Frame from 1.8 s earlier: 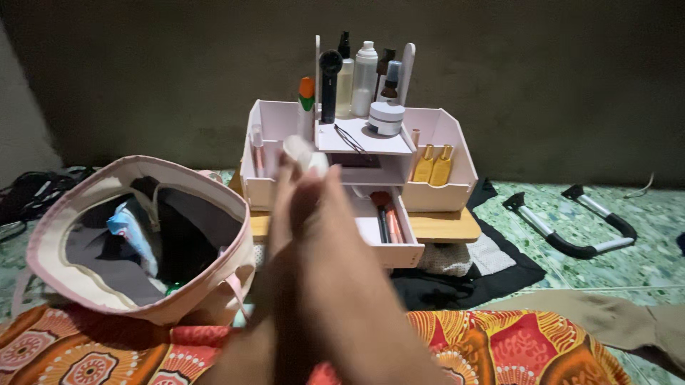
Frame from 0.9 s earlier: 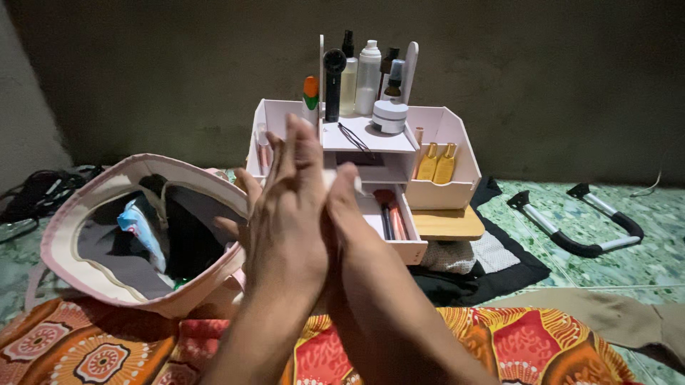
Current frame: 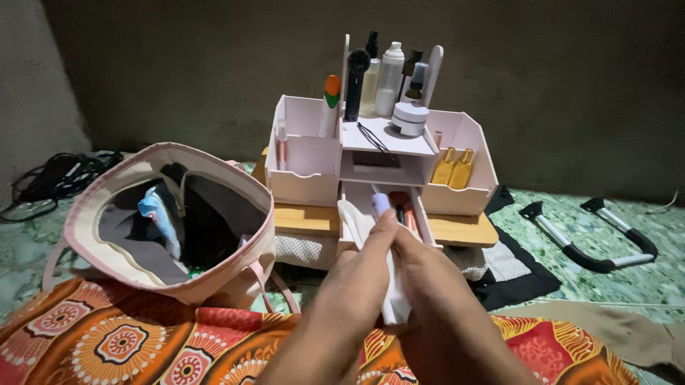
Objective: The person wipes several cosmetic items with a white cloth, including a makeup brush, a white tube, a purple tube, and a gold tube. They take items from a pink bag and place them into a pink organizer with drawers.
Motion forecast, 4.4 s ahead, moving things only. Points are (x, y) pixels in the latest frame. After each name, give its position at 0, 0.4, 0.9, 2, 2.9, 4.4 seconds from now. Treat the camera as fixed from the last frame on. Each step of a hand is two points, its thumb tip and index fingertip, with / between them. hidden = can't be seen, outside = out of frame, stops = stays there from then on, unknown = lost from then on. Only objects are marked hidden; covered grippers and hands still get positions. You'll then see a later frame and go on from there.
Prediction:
white cloth wipe: (383, 262) (352, 247) (348, 250) (338, 239) (392, 244) (362, 279)
purple cosmetic tube: (383, 212) (360, 250) (357, 236) (337, 232) (407, 236) (437, 236)
left hand: (384, 214)/(407, 250) (358, 232)/(373, 255) (336, 217)/(368, 256) (323, 204)/(350, 241) (421, 209)/(383, 223) (361, 241)/(338, 292)
right hand: (389, 223)/(364, 236) (359, 271)/(364, 269) (408, 215)/(400, 215) (374, 263)/(375, 260) (440, 201)/(427, 245) (488, 237)/(438, 273)

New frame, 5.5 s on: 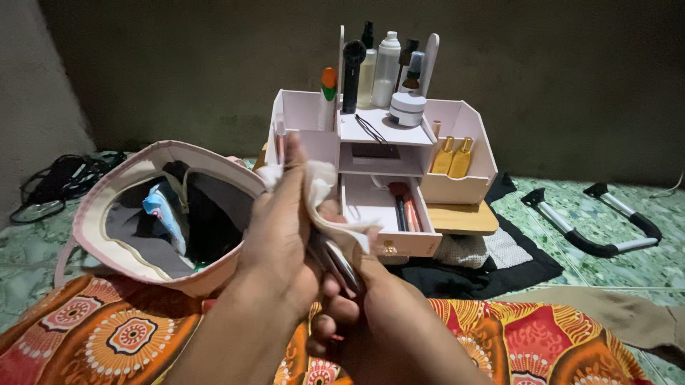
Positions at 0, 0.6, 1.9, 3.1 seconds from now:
white cloth wipe: (324, 203) (393, 147) (352, 219) (345, 225)
purple cosmetic tube: (332, 257) (357, 167) (380, 185) (386, 237)
left hand: (287, 146)/(315, 184) (379, 125)/(392, 189) (336, 178)/(338, 196) (348, 202)/(342, 208)
right hand: (349, 245)/(337, 290) (394, 202)/(403, 252) (389, 129)/(385, 156) (386, 181)/(382, 220)

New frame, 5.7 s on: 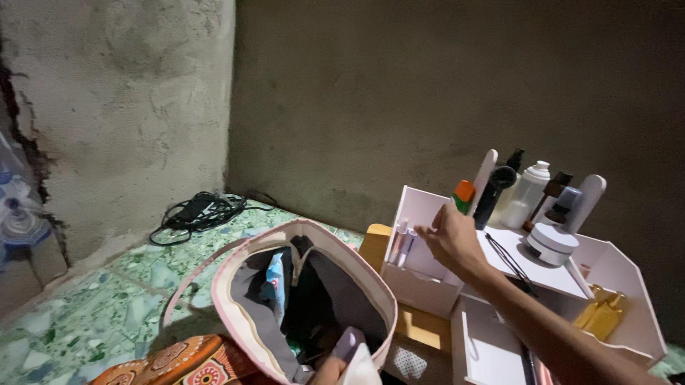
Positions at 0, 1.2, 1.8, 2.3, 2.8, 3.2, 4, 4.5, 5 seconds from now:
white cloth wipe: hidden outside outside (469, 332) (588, 236) (566, 250) (616, 210) (588, 241) (504, 294)
gold cosmetic tube: hidden hidden (359, 287) (474, 275) hidden hidden hidden (573, 233) (504, 240)
right hand: (416, 226)/(436, 228) outside outside/(674, 376) (460, 371)/(493, 300) (601, 270)/(558, 263) (586, 272)/(531, 281) (655, 223)/(573, 232) (674, 285)/(525, 282) (617, 361)/(517, 286)

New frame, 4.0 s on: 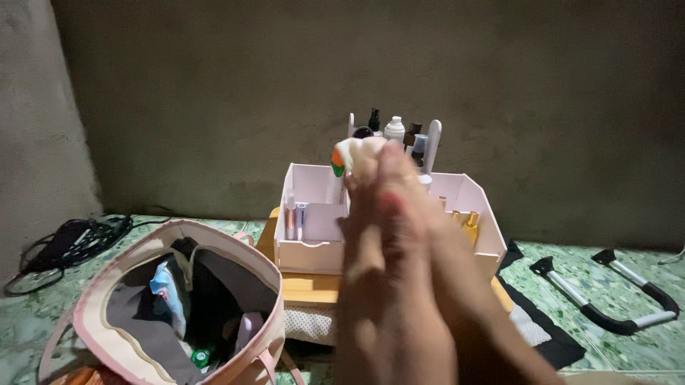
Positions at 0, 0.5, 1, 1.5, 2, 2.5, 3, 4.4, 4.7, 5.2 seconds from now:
white cloth wipe: (355, 152) (341, 180) (297, 239) (344, 220) (349, 272) (354, 324) (408, 300) (449, 341) (458, 352) (443, 348)
gold cosmetic tube: hidden (330, 177) (289, 194) (323, 206) (379, 225) (306, 223) (404, 295) (392, 320) (403, 335) (410, 353)
left hand: (375, 185)/(353, 162) (316, 194)/(312, 169) (291, 175)/(269, 159) (323, 216)/(309, 190) (373, 253)/(368, 224) (321, 209)/(347, 216) (392, 341)/(369, 310) (397, 347)/(409, 336) (403, 356)/(407, 350) (418, 377)/(403, 363)
right hand: (385, 156)/(364, 177) (371, 198)/(318, 224) (335, 261)/(311, 230) (377, 220)/(329, 215) (409, 236)/(356, 248) (360, 296)/(339, 281) (379, 301)/(384, 290) (447, 251)/(429, 261) (458, 252)/(445, 282) (466, 262)/(462, 296)

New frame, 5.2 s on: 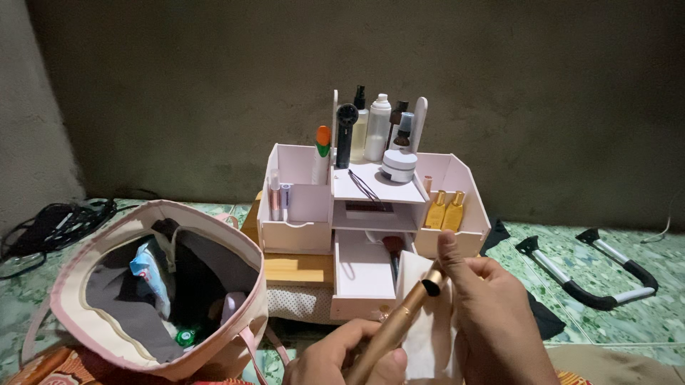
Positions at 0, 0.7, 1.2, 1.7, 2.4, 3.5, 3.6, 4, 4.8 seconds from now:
white cloth wipe: (426, 321) (400, 301) (410, 276) (322, 300) (305, 341) (373, 294) (386, 240) (337, 266) (362, 321)
gold cosmetic tube: (394, 326) (383, 320) (350, 286) (282, 252) (285, 244) (307, 217) (333, 227) (307, 244) (331, 245)
left hand: (400, 348)/(387, 336) (399, 328)/(385, 310) (332, 274)/(358, 280) (257, 230)/(311, 239) (288, 205)/(322, 227) (317, 199)/(301, 214) (345, 217)/(334, 235) (324, 227)/(327, 264) (333, 220)/(333, 224)
right hand: (449, 237)/(446, 271) (419, 253)/(427, 281) (420, 252)/(426, 245) (318, 294)/(311, 268) (297, 276)/(281, 287) (392, 248)/(390, 254) (381, 231)/(383, 224) (344, 301)/(338, 250) (353, 273)/(338, 315)

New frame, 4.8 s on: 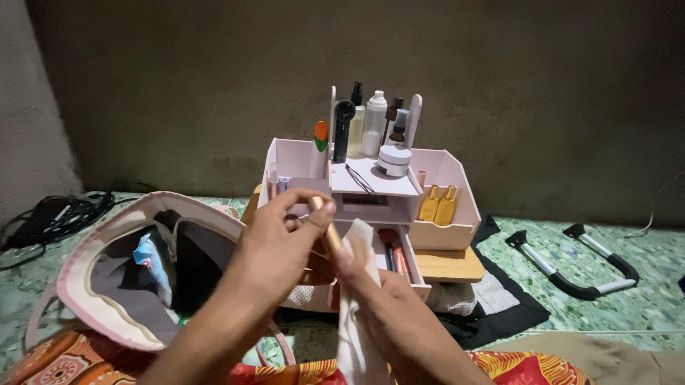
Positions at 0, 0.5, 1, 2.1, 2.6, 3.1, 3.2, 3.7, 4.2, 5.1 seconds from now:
white cloth wipe: (359, 305) (366, 264) (319, 263) (315, 265) (327, 285) (381, 340) (388, 348) (348, 313) (326, 270) (318, 293)
gold cosmetic tube: (330, 233) (371, 242) (355, 265) (321, 277) (318, 250) (399, 293) (400, 312) (374, 261) (324, 286) (314, 295)
left hand: (332, 209)/(331, 213) (375, 279)/(352, 255) (318, 279)/(303, 279) (307, 259)/(334, 280) (332, 266)/(345, 287) (380, 309)/(369, 348) (384, 318)/(371, 359) (315, 279)/(341, 308) (300, 257)/(338, 269) (306, 277)/(327, 291)
right hand: (350, 259)/(336, 299) (406, 232)/(356, 257) (361, 288)/(366, 263) (342, 308)/(344, 311) (358, 299)/(355, 324) (383, 244)/(383, 258) (391, 247)/(394, 268) (418, 251)/(427, 261) (335, 317)/(345, 294) (330, 332)/(336, 311)

